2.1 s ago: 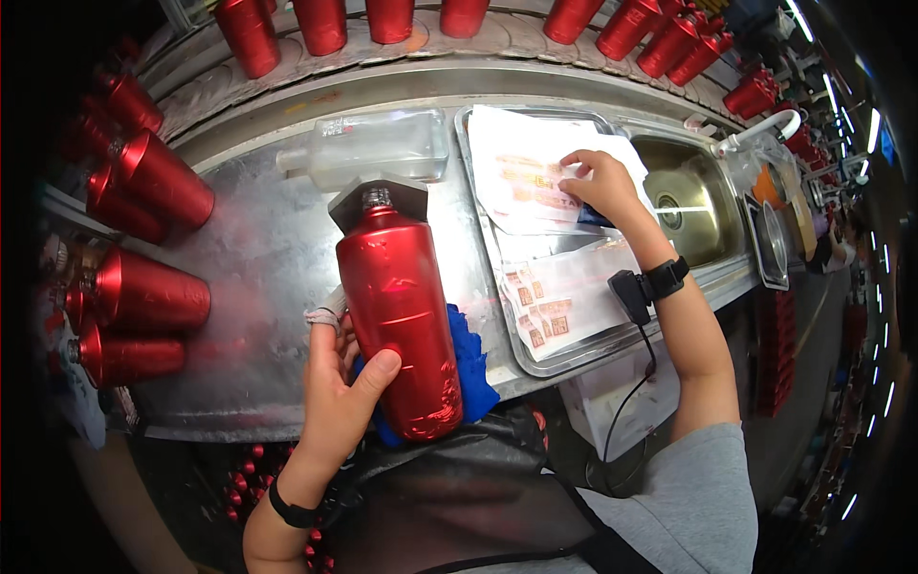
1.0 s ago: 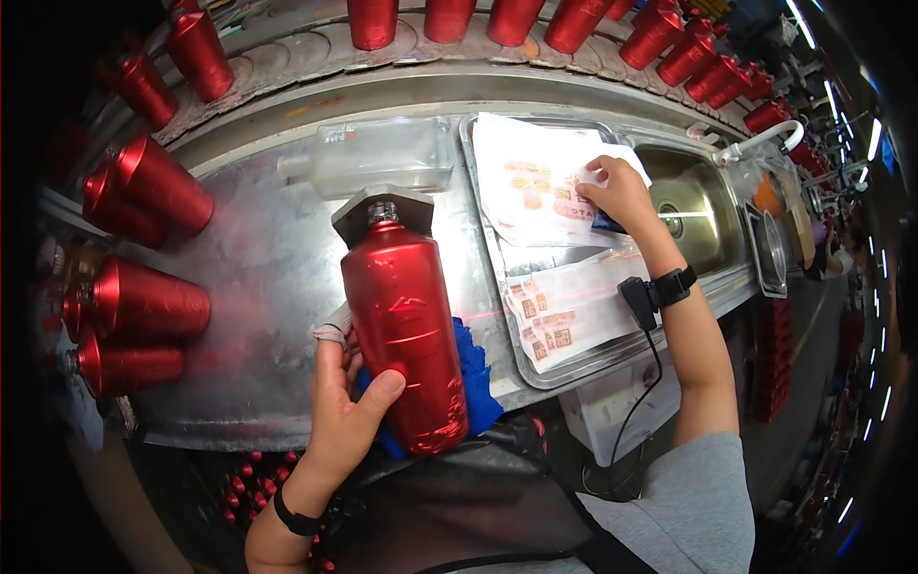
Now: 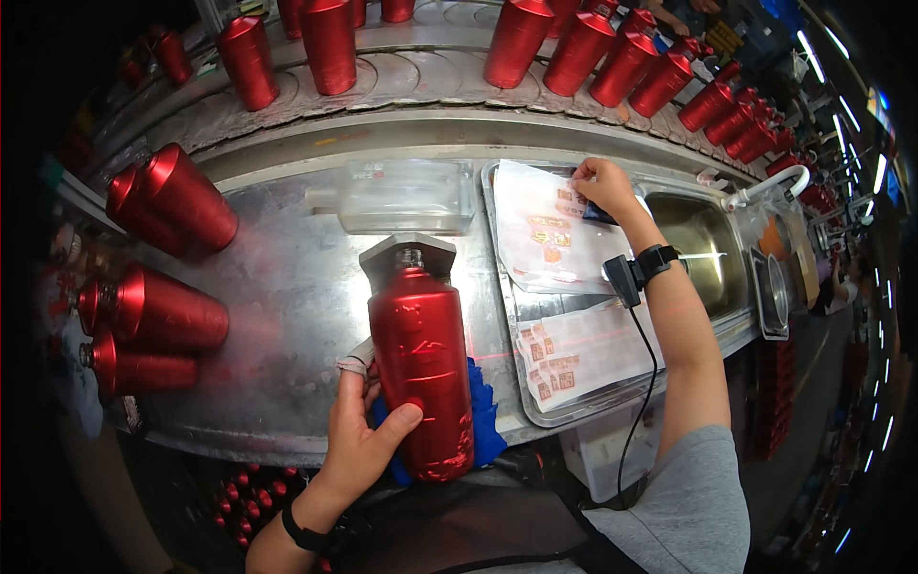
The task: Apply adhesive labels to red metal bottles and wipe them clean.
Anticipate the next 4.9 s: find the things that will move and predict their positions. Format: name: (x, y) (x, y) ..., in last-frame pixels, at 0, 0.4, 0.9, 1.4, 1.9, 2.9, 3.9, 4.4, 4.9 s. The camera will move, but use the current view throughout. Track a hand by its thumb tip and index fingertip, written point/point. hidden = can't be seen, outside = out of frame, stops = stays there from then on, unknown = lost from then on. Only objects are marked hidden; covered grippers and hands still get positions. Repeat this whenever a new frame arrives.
gold-lettered label: (569, 199) (570, 193) (522, 344) (418, 355) (424, 348) (420, 350) stops
blue scraper with cloth: (597, 214) (601, 220) (613, 388) (503, 352) hidden hidden hidden hidden hidden
left hand: (419, 406)/(381, 337) (418, 402)/(377, 332) (418, 403)/(376, 320) (418, 385)/(374, 304) (406, 376)/(372, 308) stops
right hand: (576, 183)/(580, 179) (589, 180)/(592, 176) (573, 322)/(573, 309) (437, 308)/(435, 300) (451, 301)/(454, 277) (418, 300)/(442, 279) (415, 330)/(438, 283) (415, 311)/(440, 283) (411, 317)/(441, 282)

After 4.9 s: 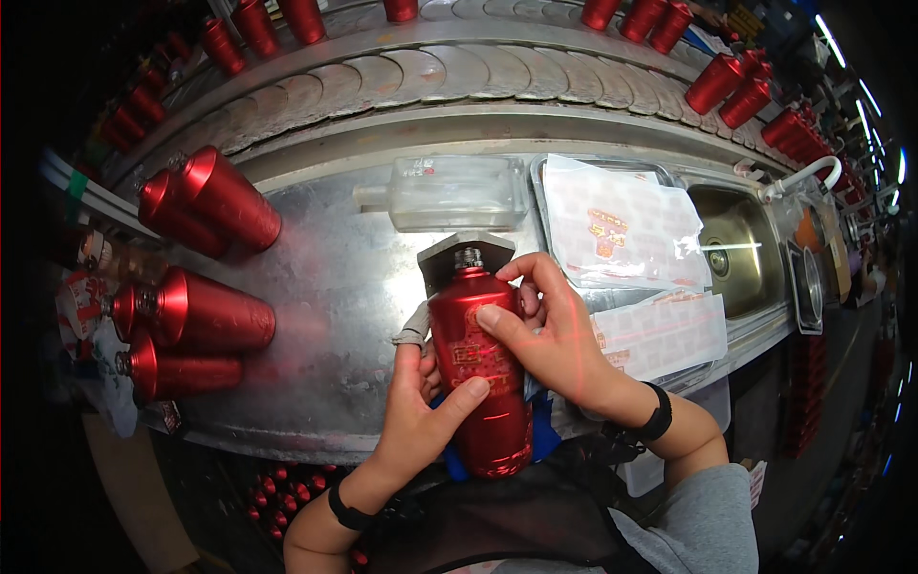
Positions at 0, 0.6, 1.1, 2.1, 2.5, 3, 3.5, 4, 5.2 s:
left hand: (482, 378)/(437, 309) (466, 327)/(436, 279) (477, 330)/(438, 275) (472, 307)/(457, 271) (477, 305)/(460, 272) (465, 338)/(441, 292) (484, 381)/(443, 307) (461, 341)/(437, 292) (466, 350)/(439, 293)
right hand: (481, 318)/(507, 281) (489, 321)/(504, 284) (487, 329)/(506, 283) (505, 297)/(505, 282) (492, 310)/(504, 281) (510, 331)/(512, 281) (508, 376)/(520, 279) (507, 348)/(518, 279) (483, 357)/(513, 273)

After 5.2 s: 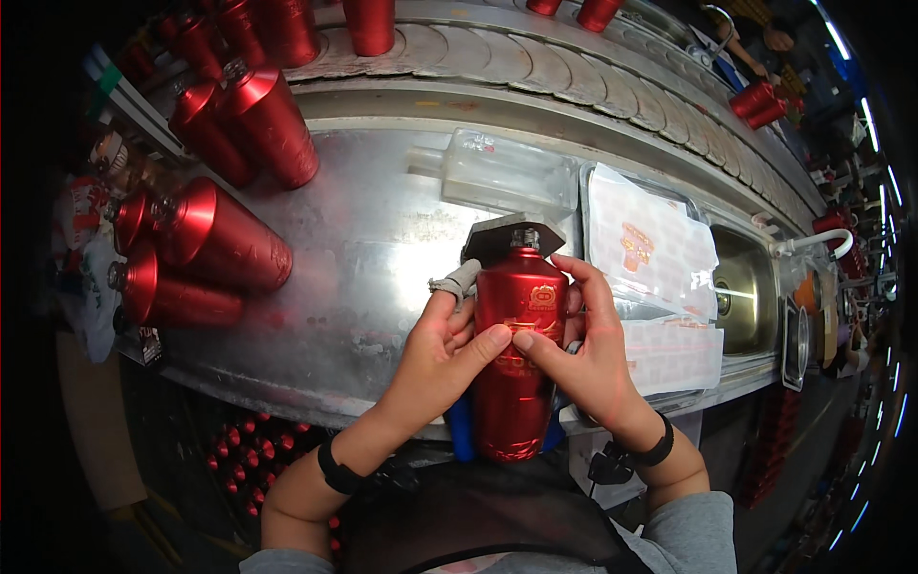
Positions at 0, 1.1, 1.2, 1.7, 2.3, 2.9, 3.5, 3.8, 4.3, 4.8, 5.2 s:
left hand: (503, 325)/(477, 267) (522, 320)/(480, 259) (523, 325)/(477, 262) (507, 315)/(473, 262) (524, 330)/(476, 262) (516, 329)/(479, 262) (514, 322)/(479, 259) (527, 331)/(477, 258) (513, 328)/(479, 261) (524, 330)/(494, 267) (510, 316)/(484, 265)
right hand: (517, 335)/(556, 261) (538, 329)/(554, 262) (535, 329)/(552, 263) (565, 317)/(559, 274) (551, 324)/(558, 274) (534, 345)/(558, 275) (541, 325)/(556, 272) (539, 328)/(557, 273) (529, 334)/(561, 272) (536, 330)/(565, 270) (525, 325)/(559, 271)

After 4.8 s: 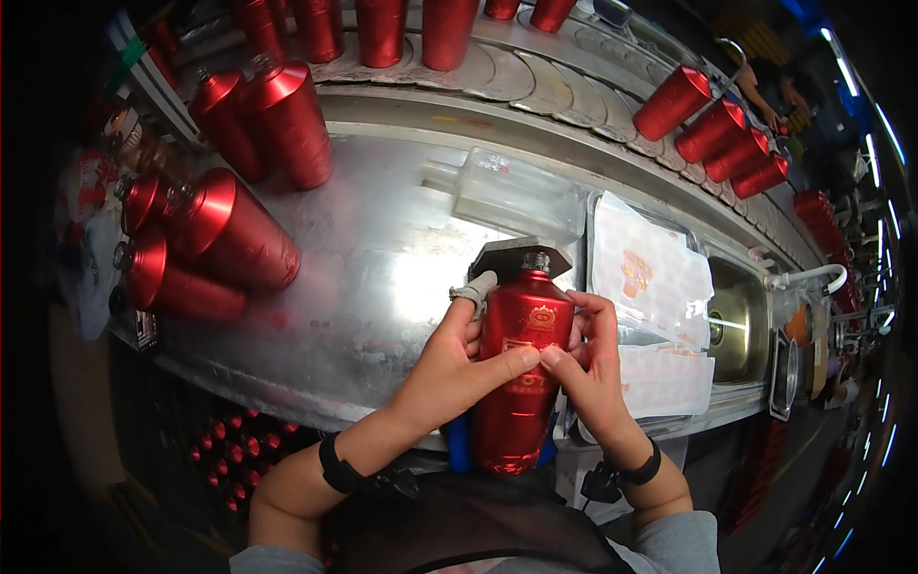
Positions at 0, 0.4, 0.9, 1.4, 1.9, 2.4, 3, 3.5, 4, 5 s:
left hand: (530, 349)/(502, 286) (517, 335)/(492, 283) (535, 321)/(500, 266) (512, 374)/(481, 303) (528, 380)/(492, 302) (500, 364)/(479, 301) (498, 368)/(477, 304) (498, 366)/(476, 305) (511, 355)/(476, 287) (520, 336)/(487, 277)
right hand: (540, 350)/(570, 294) (529, 344)/(564, 294) (547, 327)/(561, 296) (541, 372)/(555, 323) (531, 382)/(551, 324) (551, 370)/(555, 321) (560, 367)/(548, 329) (550, 373)/(548, 329) (549, 358)/(565, 306) (554, 337)/(567, 297)

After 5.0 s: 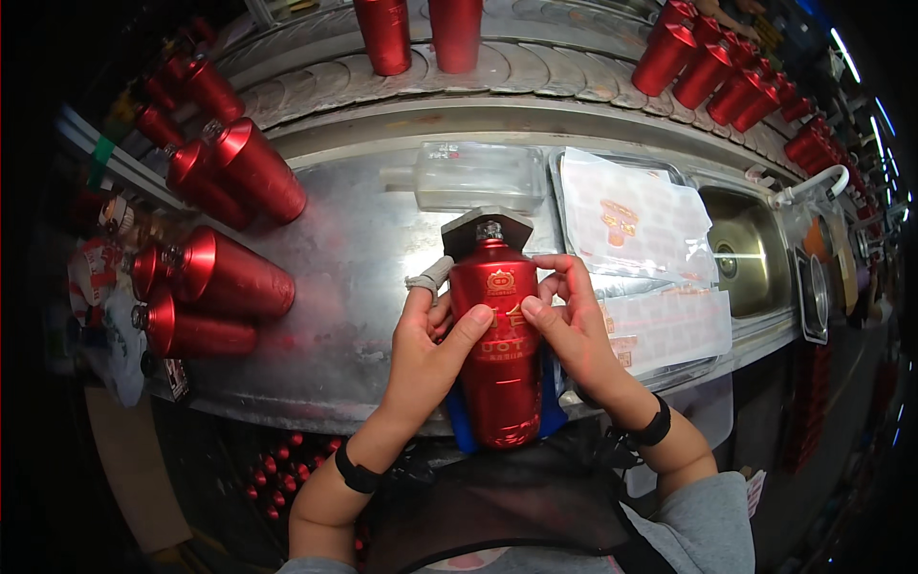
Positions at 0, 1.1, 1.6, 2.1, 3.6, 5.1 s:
red metal bottle: (496, 339) (503, 341) (502, 342) (522, 334) (508, 332) (463, 322)
gold-lettered label: (501, 317) (508, 319) (507, 320) (535, 310) (514, 302) (470, 293)
blue scraper with cloth: hidden hidden hidden hidden (555, 244) (495, 332)
left hand: (487, 308)/(453, 260) (493, 285)/(454, 244) (493, 270)/(468, 244) (511, 277)/(471, 248) (501, 354)/(462, 289) (411, 311)/(409, 288)
right hand: (527, 302)/(536, 261) (517, 290)/(530, 259) (511, 273)/(524, 254) (541, 259)/(542, 251) (536, 256)/(546, 232) (488, 319)/(506, 310)

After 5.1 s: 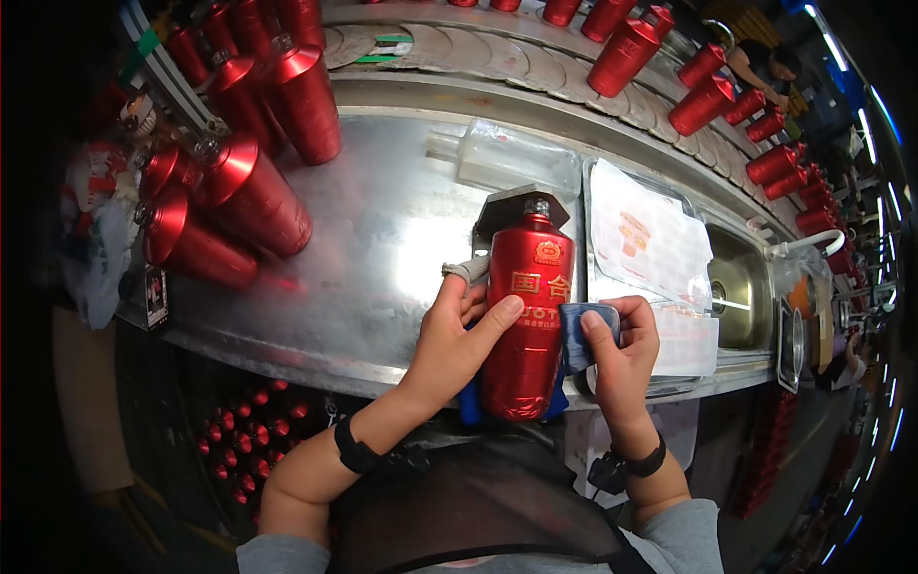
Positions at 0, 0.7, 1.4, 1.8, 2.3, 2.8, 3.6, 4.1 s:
red metal bottle: (526, 314) (451, 276) stops
gold-lettered label: (542, 287) (462, 248) stops
blue scraper with cloth: (587, 330) (542, 308) (531, 271) (515, 271) (505, 268) (488, 262) (493, 261) (453, 251)
left hand: (515, 298)/(496, 272) (489, 346)/(492, 302) (457, 285)/(469, 243) (448, 286)/(456, 251) (399, 274)/(406, 237) (396, 282)/(405, 244) (426, 253)/(420, 237) (358, 212)/(368, 197)
right hand: (584, 317)/(598, 311) (545, 292)/(563, 291) (534, 252)/(550, 251) (520, 250)/(537, 246) (510, 250)/(525, 249) (495, 247)/(510, 246) (496, 239)/(506, 245) (455, 231)/(465, 236)

